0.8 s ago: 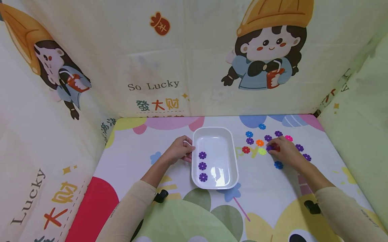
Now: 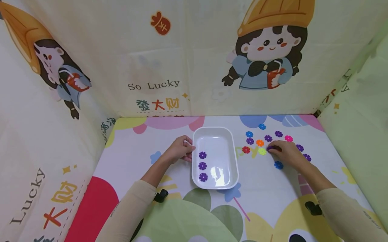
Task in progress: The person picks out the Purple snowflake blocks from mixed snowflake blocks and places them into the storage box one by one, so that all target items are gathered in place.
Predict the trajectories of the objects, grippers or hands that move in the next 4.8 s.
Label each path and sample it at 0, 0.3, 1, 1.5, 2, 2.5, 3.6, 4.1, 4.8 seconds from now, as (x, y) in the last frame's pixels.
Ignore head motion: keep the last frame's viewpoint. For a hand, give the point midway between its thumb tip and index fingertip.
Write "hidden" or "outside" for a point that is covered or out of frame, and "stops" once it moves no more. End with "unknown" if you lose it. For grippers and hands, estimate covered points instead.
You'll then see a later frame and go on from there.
purple snowflake block: (270, 148) (267, 145) (250, 137) (231, 136) (216, 138) (210, 141) (204, 144) stops
right hand: (270, 150) (268, 146) (252, 138) (232, 136) (216, 138) (208, 140) (204, 143) stops

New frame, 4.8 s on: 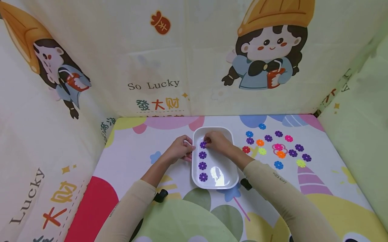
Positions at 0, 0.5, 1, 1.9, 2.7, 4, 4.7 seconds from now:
right hand: (204, 143) (206, 143) (214, 140) (245, 133) (250, 141) (251, 141) (250, 138)

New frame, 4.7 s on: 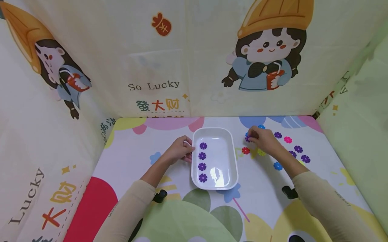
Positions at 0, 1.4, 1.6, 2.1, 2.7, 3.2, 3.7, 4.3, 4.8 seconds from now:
purple snowflake block: (248, 138) (220, 153) (217, 159) (212, 170) (212, 176) (213, 178) stops
right hand: (249, 139) (220, 154) (215, 161) (211, 172) (210, 178) (210, 180) (210, 180) (209, 178) (217, 169)

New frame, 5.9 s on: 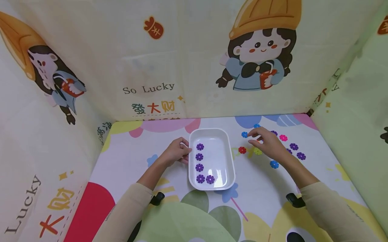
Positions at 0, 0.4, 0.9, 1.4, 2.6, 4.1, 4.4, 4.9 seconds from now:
purple snowflake block: (262, 138) (262, 138) (262, 138) (263, 138) (263, 138) (231, 140) (222, 146) (212, 155)
right hand: (250, 139) (262, 136) (265, 137) (264, 139) (262, 139) (230, 141) (222, 146) (211, 157)

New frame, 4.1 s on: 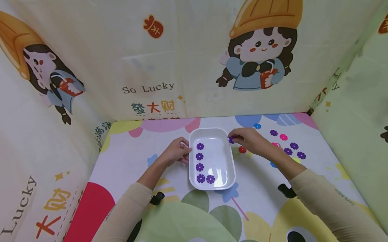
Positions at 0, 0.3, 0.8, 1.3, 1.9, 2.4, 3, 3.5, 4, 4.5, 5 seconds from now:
purple snowflake block: (232, 140) (223, 146) (213, 155) (210, 162) (209, 166) stops
right hand: (231, 141) (222, 146) (211, 157) (207, 165) (206, 167) (206, 167) (207, 163) (217, 157) (239, 146) (263, 137) (277, 133)

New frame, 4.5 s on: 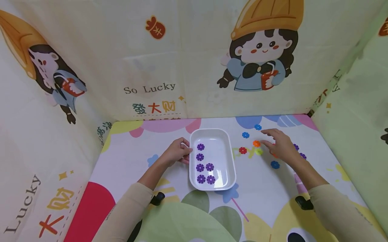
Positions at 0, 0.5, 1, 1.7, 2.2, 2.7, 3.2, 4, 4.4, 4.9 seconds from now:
purple snowflake block: (274, 134) (274, 134) (274, 134) (273, 134) (273, 134) (273, 134) (270, 132) (251, 132) (237, 137) (221, 142)
right hand: (263, 138) (277, 134) (278, 134) (275, 135) (275, 135) (277, 134) (273, 132) (253, 132) (239, 137) (221, 143)

